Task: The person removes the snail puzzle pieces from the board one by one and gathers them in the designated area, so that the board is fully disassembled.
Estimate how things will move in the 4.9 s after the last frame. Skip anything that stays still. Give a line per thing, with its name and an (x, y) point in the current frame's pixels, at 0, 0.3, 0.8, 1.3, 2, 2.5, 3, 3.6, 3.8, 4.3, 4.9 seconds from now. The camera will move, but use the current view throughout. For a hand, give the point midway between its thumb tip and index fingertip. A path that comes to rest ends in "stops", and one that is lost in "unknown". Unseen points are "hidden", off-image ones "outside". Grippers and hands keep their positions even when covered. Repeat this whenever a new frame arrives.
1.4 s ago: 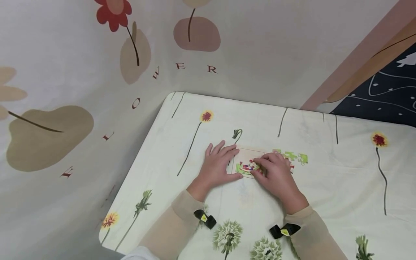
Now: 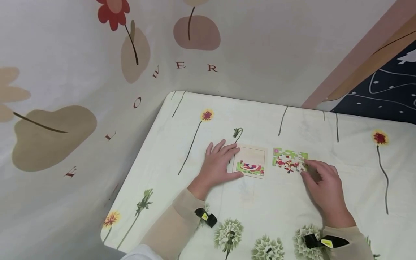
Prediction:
right hand: (299, 168) (301, 169) (301, 168) (305, 165) (271, 167) (248, 167) (234, 165) stops

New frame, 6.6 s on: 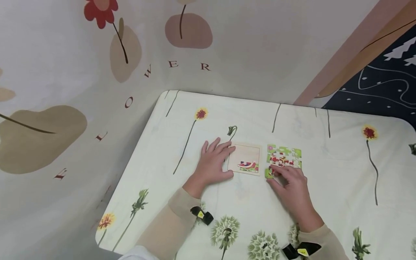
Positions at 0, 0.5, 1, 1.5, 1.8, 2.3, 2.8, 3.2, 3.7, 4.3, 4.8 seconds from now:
right hand: (264, 175) (266, 174) (266, 173) (263, 171) (251, 169) (240, 167) (235, 166) stops

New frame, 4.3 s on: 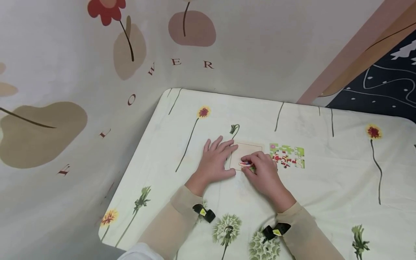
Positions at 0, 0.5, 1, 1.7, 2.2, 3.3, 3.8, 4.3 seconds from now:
red striped snail puzzle piece: (246, 164) (247, 165) (248, 167) (261, 166) (283, 168) (286, 172) stops
right hand: (236, 164) (237, 165) (239, 167) (257, 168) (279, 173) (284, 179) (277, 175) (255, 171)

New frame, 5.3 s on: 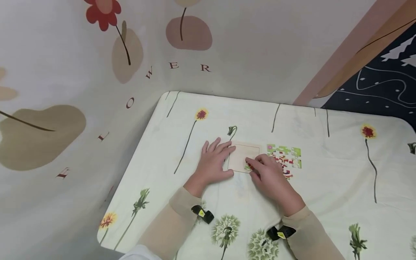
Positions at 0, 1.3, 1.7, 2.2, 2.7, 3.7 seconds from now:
red and green puzzle corner piece: (250, 166) (250, 167) (250, 168) (250, 168) (261, 166) (296, 172)
right hand: (243, 166) (244, 167) (244, 168) (244, 168) (256, 167) (293, 174)

